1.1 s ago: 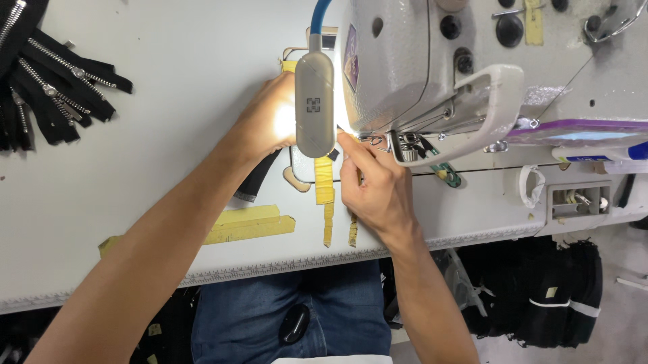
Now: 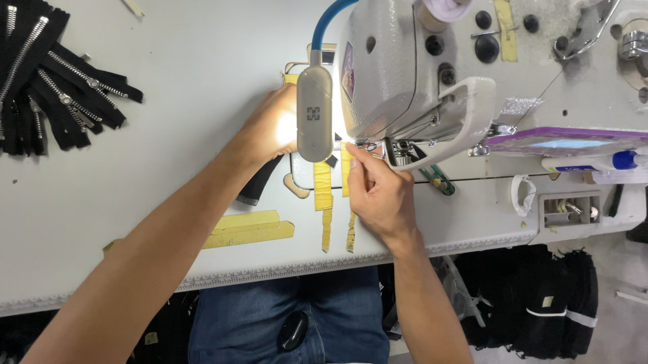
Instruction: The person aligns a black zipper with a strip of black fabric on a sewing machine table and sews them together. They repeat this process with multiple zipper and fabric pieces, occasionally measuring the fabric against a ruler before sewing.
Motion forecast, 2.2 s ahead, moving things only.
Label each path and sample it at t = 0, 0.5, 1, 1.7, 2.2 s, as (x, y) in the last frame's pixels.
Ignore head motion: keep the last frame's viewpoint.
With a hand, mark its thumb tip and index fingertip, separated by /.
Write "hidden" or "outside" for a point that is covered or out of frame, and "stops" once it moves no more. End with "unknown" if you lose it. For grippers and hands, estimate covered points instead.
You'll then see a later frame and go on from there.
left hand: (316, 131)/(313, 118) (303, 140)/(290, 119) (302, 133)/(296, 114) (302, 132)/(293, 106) (299, 122)/(295, 106)
right hand: (357, 165)/(347, 148) (355, 160)/(338, 140) (354, 161)/(338, 141) (355, 155)/(356, 187) (377, 151)/(377, 161)

